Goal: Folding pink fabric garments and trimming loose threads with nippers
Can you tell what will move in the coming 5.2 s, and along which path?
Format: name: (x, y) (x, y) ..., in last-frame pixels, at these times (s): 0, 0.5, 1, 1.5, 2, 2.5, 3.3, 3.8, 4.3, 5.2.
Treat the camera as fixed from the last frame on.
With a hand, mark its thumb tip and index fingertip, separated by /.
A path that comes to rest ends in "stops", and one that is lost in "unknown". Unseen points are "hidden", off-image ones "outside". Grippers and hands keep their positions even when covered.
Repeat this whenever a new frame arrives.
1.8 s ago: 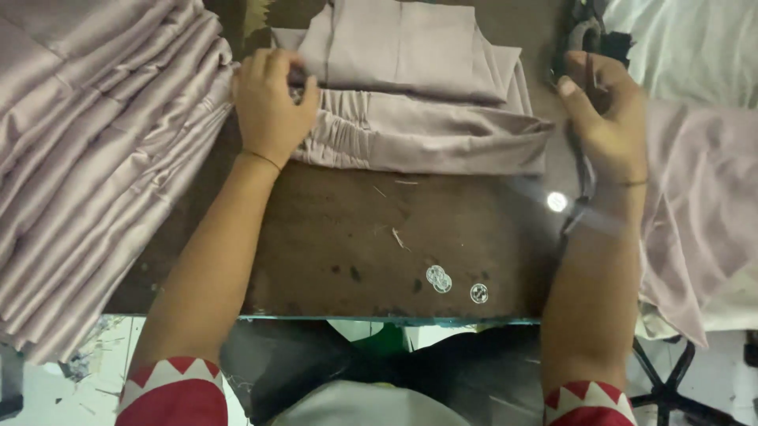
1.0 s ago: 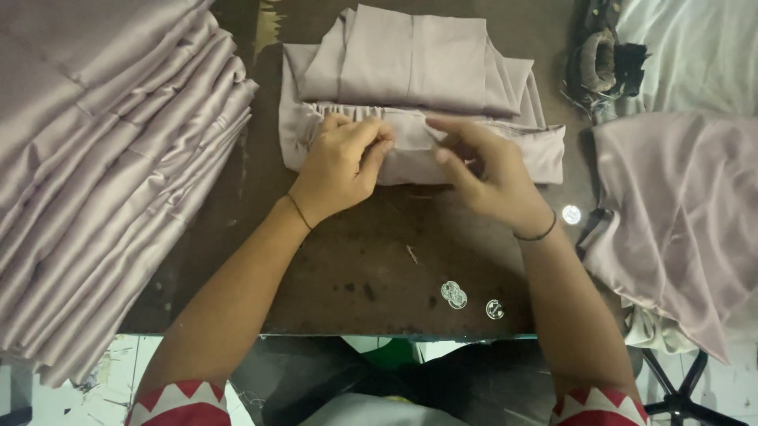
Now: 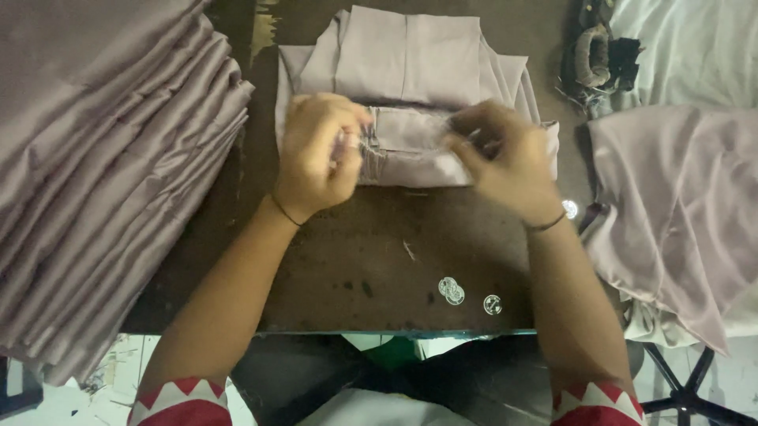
pink satin trousers: (410, 104) (419, 111) (419, 106) (417, 98) (416, 101) (412, 97) (413, 85) (410, 122) (411, 130) (417, 128)
dark thread nippers: (481, 142) (614, 103) (583, 119) (575, 105) (574, 108) (570, 102) (575, 100) (604, 208) (551, 193) (516, 155)
left hand: (362, 135)/(360, 145) (361, 137)/(344, 161) (324, 132)/(316, 121) (312, 103)/(297, 77) (302, 107)/(291, 69) (299, 104)/(293, 66) (311, 111)/(314, 88) (281, 232)/(292, 214) (325, 242)/(314, 185) (319, 162)/(321, 158)
right hand: (445, 141)/(448, 124) (575, 105)/(576, 99) (549, 134)/(557, 132) (541, 110)/(545, 100) (543, 112)/(565, 120) (544, 112)/(550, 106) (536, 117)/(544, 109) (612, 228)/(585, 202) (525, 189)/(536, 181) (495, 174)/(496, 156)

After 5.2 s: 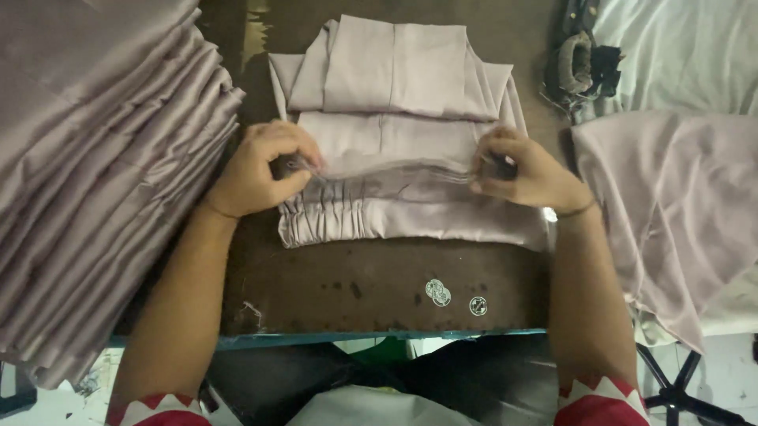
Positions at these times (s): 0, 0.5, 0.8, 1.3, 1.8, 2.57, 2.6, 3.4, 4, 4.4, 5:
pink satin trousers: (403, 140) (399, 144) (402, 143) (398, 145) (405, 144) (403, 135) (402, 134) (407, 152) (400, 202) (403, 203) (367, 205)
dark thread nippers: (500, 166) (494, 171) (494, 167) (495, 167) (516, 80) (495, 18) (504, 19) (545, 173) (528, 328) (542, 232) (585, 226)
left hand: (308, 173)/(309, 169) (310, 173)/(307, 166) (341, 185)/(335, 175) (280, 147)/(263, 175) (317, 68)/(315, 56) (345, 6)/outside (344, 6)/outside (332, 245)/(338, 203) (261, 179)/(269, 150) (321, 173)/(296, 168) (296, 150)/(257, 143)
right hand: (480, 184)/(480, 167) (475, 189)/(472, 169) (475, 190)/(474, 172) (473, 188)/(474, 172) (488, 81)/(507, 109) (478, 27)/(479, 19) (480, 27)/(487, 18) (514, 178)/(548, 165) (498, 337)/(496, 338) (516, 237)/(521, 240) (546, 219)/(557, 231)

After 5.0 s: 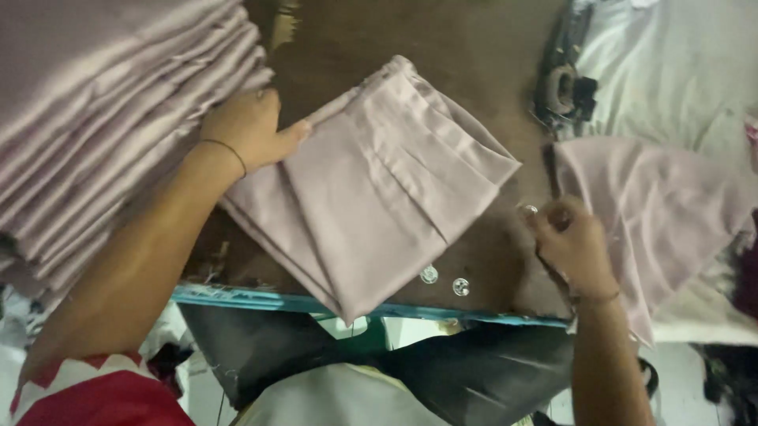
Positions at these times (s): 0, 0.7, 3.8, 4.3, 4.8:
pink satin trousers: (370, 187) (375, 202) hidden hidden hidden
pink satin trousers: (649, 213) (649, 213) (618, 208) (611, 210) (612, 222)
dark thread nippers: (559, 220) (531, 175) (654, 260) (625, 250) (673, 255)
left hand: (315, 125)/(279, 116) (304, 164)/(299, 143) unknown
right hand: (526, 212)/(535, 225) (493, 188)/(498, 189) (619, 244)/(640, 250) (598, 233)/(603, 244) (662, 231)/(650, 258)

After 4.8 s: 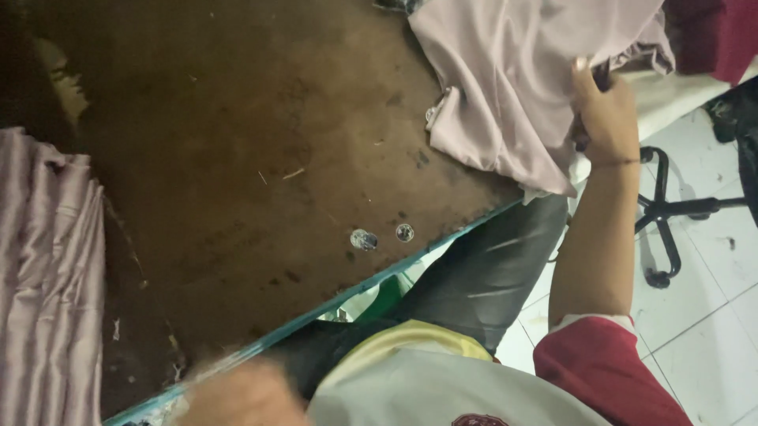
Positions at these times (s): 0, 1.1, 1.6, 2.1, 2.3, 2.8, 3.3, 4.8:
pink satin trousers: (526, 78) (532, 108) (232, 224) (223, 105) (216, 99) (235, 142) stops
dark thread nippers: (600, 77) hidden hidden (353, 202) (404, 141) (415, 195) (330, 64) (358, 111)
right hand: (577, 58)/(581, 92) (616, 47)/(632, 33) (357, 151)/(341, 173) (319, 228)/(322, 224) (365, 177)/(379, 103) (418, 205)/(392, 188) (309, 75)/(300, 79) (330, 124)/(322, 116)

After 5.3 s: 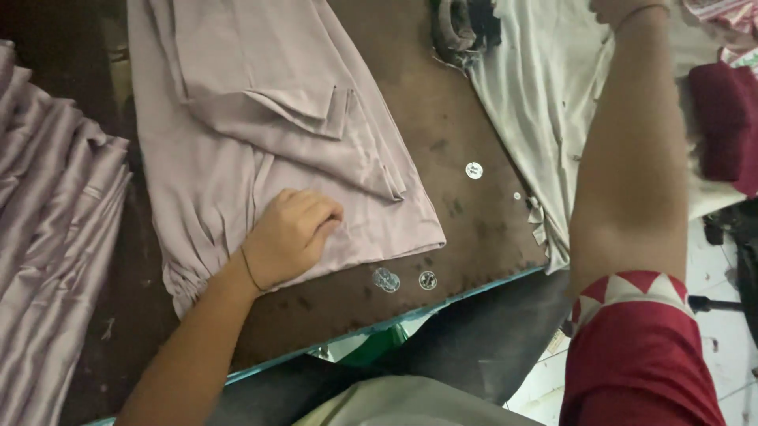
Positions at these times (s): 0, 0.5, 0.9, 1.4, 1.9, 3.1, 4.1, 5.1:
pink satin trousers: (278, 133) (278, 133) (278, 133) (278, 133) (278, 133) (278, 133) (297, 153) (288, 138)
dark thread nippers: (477, 88) (538, 26) (386, 207) (381, 209) (527, 49) (453, 131) (405, 148) (389, 126)
left hand: (339, 223)/(340, 219) (333, 211)/(338, 198) (335, 208)/(341, 194) (333, 206)/(338, 197) (174, 359)/(171, 336) (250, 249)/(246, 214) (279, 96)/(268, 111) (350, 140)/(344, 130)

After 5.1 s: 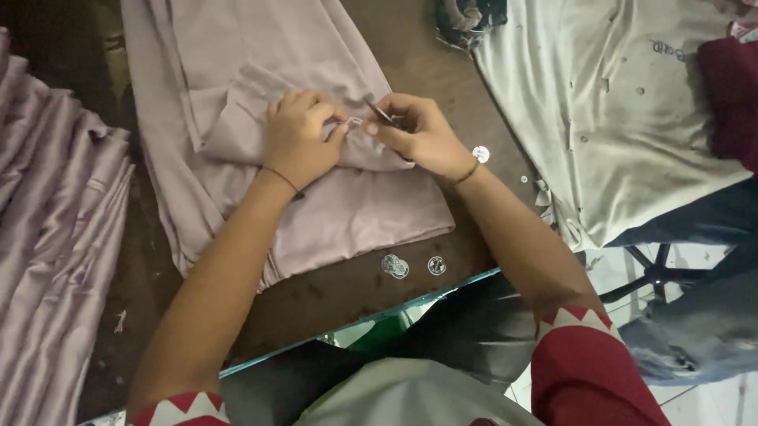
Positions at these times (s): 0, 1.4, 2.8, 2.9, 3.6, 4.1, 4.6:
left hand: (345, 131)/(339, 121) (336, 126)/(338, 120) (332, 130)/(332, 116) (334, 134)/(332, 121) (328, 128)/(329, 123) (329, 126)/(329, 122) (325, 119)/(317, 123)
right hand: (368, 135)/(370, 127) (362, 132)/(364, 127) (380, 86)/(357, 97) (380, 87)/(356, 98) (381, 87)/(359, 98) (381, 88)/(360, 98) (380, 90)/(353, 109)

